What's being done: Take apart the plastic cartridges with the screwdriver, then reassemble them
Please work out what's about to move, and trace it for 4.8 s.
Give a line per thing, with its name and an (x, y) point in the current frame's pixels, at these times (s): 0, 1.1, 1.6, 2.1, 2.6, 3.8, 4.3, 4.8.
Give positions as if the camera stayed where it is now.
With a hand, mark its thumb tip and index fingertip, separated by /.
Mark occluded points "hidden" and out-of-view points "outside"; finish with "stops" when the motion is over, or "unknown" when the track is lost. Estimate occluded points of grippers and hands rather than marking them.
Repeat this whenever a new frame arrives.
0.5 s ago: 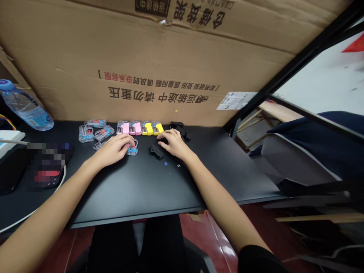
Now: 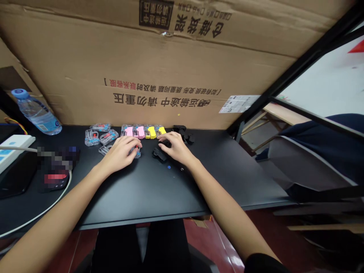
black plastic cartridge cover: (160, 155) (160, 153) (151, 145) (150, 147) (149, 144) (142, 143) stops
left hand: (136, 148)/(141, 149) (143, 146)/(145, 138) (145, 150)/(144, 145) (145, 150)/(145, 143) (143, 146)/(145, 139) (144, 148)/(146, 136) (141, 149)/(144, 136) (141, 148)/(143, 138)
right hand: (160, 144)/(158, 140) (154, 148)/(157, 143) (148, 151)/(155, 146) (144, 153)/(151, 148) (144, 150)/(148, 144) (158, 149)/(159, 149) (146, 147)/(149, 148) (147, 145)/(148, 145)

